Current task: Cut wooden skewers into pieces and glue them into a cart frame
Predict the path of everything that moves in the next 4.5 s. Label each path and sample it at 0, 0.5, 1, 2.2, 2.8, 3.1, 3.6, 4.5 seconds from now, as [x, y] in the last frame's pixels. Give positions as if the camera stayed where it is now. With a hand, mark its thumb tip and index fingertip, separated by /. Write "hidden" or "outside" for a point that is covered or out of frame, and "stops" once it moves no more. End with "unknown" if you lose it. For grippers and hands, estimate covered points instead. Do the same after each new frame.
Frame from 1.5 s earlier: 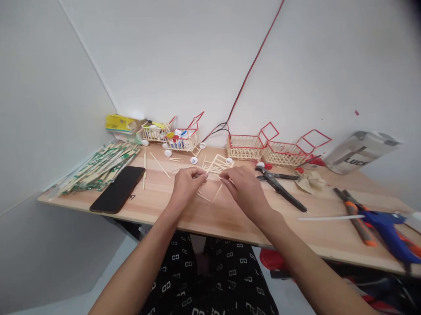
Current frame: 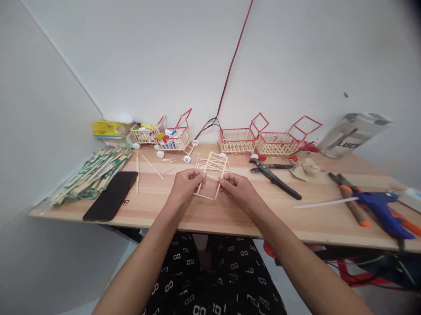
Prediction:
short wooden skewer piece: [212, 178] [214, 175] [216, 174] [215, 173] [215, 173] [202, 176] [197, 185] [189, 183]
left hand: [208, 175]/[205, 179] [210, 176]/[209, 178] [210, 176]/[209, 180] [208, 175]/[207, 164] [208, 176]/[210, 165] [203, 172]/[204, 165] [205, 184]/[200, 176] [194, 181]/[194, 182]
right hand: [218, 180]/[221, 185] [221, 176]/[223, 181] [223, 174]/[224, 180] [222, 175]/[225, 182] [222, 176]/[224, 182] [224, 174]/[226, 180] [226, 173]/[228, 179] [219, 190]/[220, 193]

